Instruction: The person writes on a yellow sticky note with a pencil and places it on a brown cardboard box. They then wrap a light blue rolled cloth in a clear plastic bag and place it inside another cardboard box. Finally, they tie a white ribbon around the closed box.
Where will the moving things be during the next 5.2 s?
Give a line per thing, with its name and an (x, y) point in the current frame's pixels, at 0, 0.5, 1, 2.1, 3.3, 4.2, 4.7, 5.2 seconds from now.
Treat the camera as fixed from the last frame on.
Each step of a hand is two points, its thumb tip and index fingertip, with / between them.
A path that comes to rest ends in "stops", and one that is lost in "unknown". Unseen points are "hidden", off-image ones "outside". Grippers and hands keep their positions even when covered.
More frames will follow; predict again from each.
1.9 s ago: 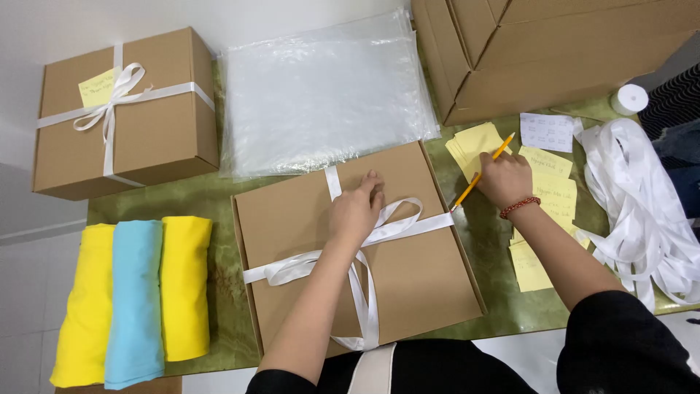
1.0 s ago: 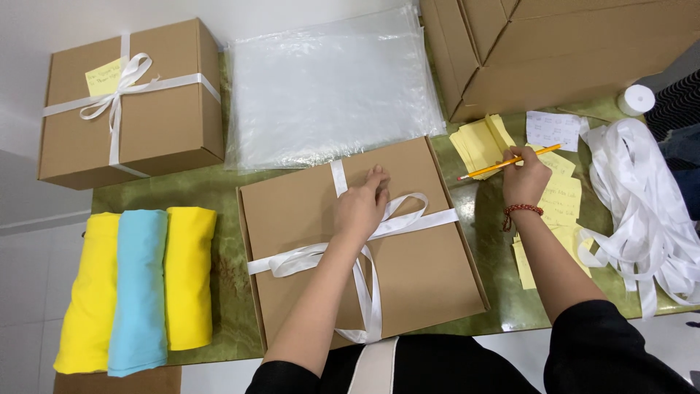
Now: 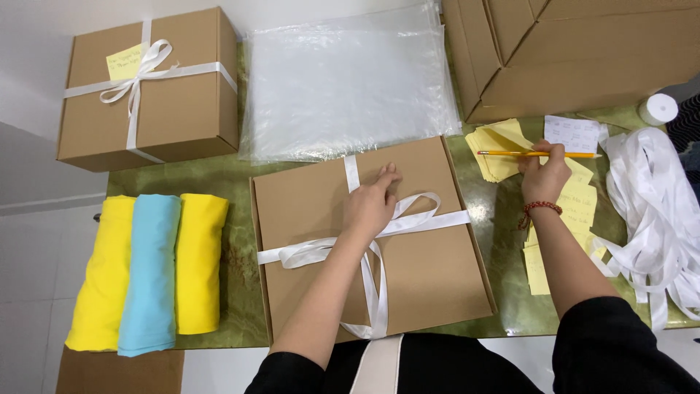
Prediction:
yellow pencil: (538, 154) (497, 163) (482, 170) (451, 190) (430, 202) (434, 199) (438, 197) (440, 197)
yellow sticky note: (510, 139) (460, 156) (408, 182) (401, 183) stops
left hand: (387, 199)/(397, 180) (394, 176)/(403, 169) (382, 173)/(378, 162) (380, 173)/(377, 172) (372, 179)/(362, 152) stops
right hand: (535, 151)/(537, 149) (491, 165)/(494, 155) (465, 162)/(488, 160) (400, 187)/(398, 178) (389, 194)/(386, 188) (393, 190)/(391, 186) (395, 190)/(392, 186) (399, 188)/(397, 185)

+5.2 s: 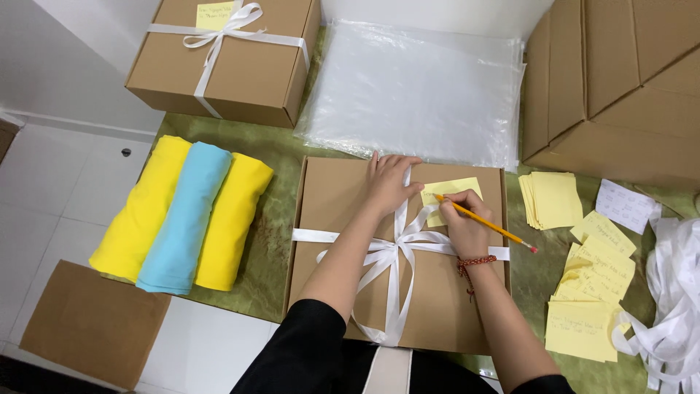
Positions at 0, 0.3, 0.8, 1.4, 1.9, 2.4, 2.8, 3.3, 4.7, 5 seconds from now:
yellow pencil: (486, 222) (488, 223) (491, 224) (495, 224) (495, 227) (497, 225) (498, 226) stops
right hand: (447, 203)/(446, 199) (449, 202)/(448, 199) (452, 202)/(453, 199) (456, 201)/(457, 199) (456, 204)/(456, 201) (459, 202)/(461, 201) (462, 201)/(463, 200) (465, 202)/(464, 199) stops

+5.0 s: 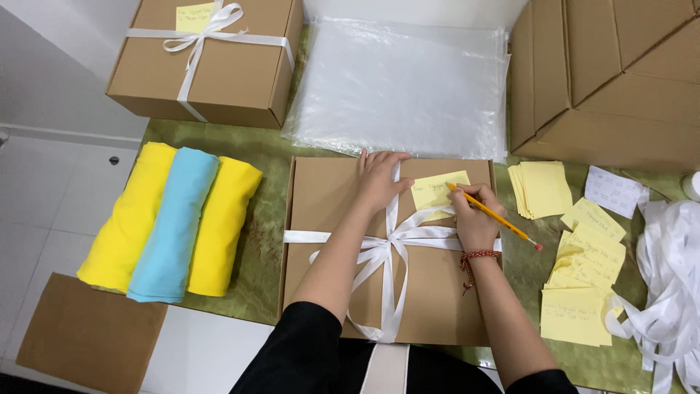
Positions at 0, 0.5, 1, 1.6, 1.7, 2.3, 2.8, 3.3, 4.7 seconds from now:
yellow pencil: (494, 216) (497, 218) (497, 218) (499, 220) (500, 219) (499, 218) (503, 221) (467, 220) (537, 212)
right hand: (459, 192)/(459, 190) (464, 193)/(464, 191) (463, 193)/(464, 190) (469, 193)/(469, 190) (471, 191)/(471, 188) (472, 191)/(472, 188) (474, 190)/(473, 187) (432, 199)/(431, 196) (495, 178)/(494, 172)

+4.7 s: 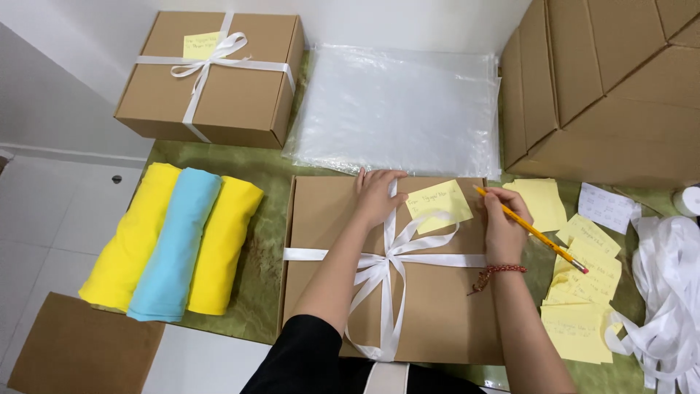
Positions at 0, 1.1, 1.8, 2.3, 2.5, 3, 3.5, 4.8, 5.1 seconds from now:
yellow pencil: (530, 229) (477, 227) (481, 232) (478, 229) (480, 227) (478, 230) (479, 229) (481, 228) (489, 225)
right hand: (489, 196)/(488, 190) (434, 210)/(433, 205) (435, 212)/(434, 203) (434, 215)/(430, 208) (437, 209)/(435, 203) (434, 213)/(432, 208) (436, 214)/(433, 208) (438, 210)/(435, 205) (443, 207)/(442, 202)

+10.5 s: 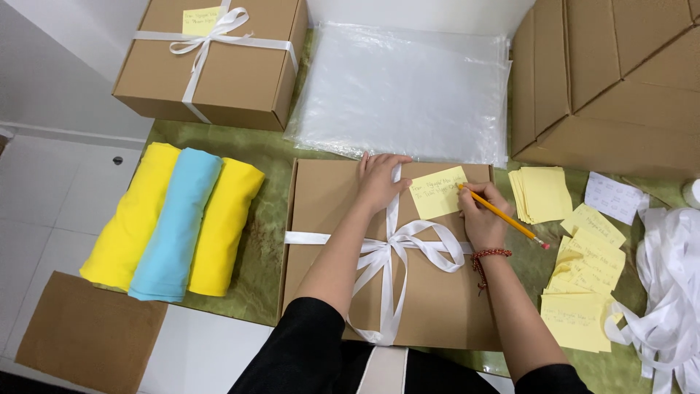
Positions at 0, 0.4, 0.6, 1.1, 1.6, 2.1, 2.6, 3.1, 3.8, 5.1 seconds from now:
yellow pencil: (502, 216) (529, 214) (584, 199) (554, 232) (551, 240) (556, 260) stops
yellow sticky note: (440, 193) (440, 193) (443, 192) (427, 166) (353, 189) (371, 210) stops
left hand: (409, 182)/(411, 159) (410, 183)/(411, 160) (409, 183)/(411, 159) (396, 162)/(399, 153) (321, 183)/(325, 172) (341, 200)/(345, 195) (345, 205)/(348, 198) (346, 204)/(346, 193) (342, 203)/(344, 192) (306, 218)/(295, 221)
right hand: (467, 191)/(465, 187) (486, 181)/(484, 174) (530, 187)/(511, 188) (525, 237)/(528, 239) (517, 243)/(540, 239) (531, 211)/(536, 203) (395, 180)/(409, 168) (391, 189)/(411, 184) (397, 179)/(417, 184) (482, 231)/(486, 242)

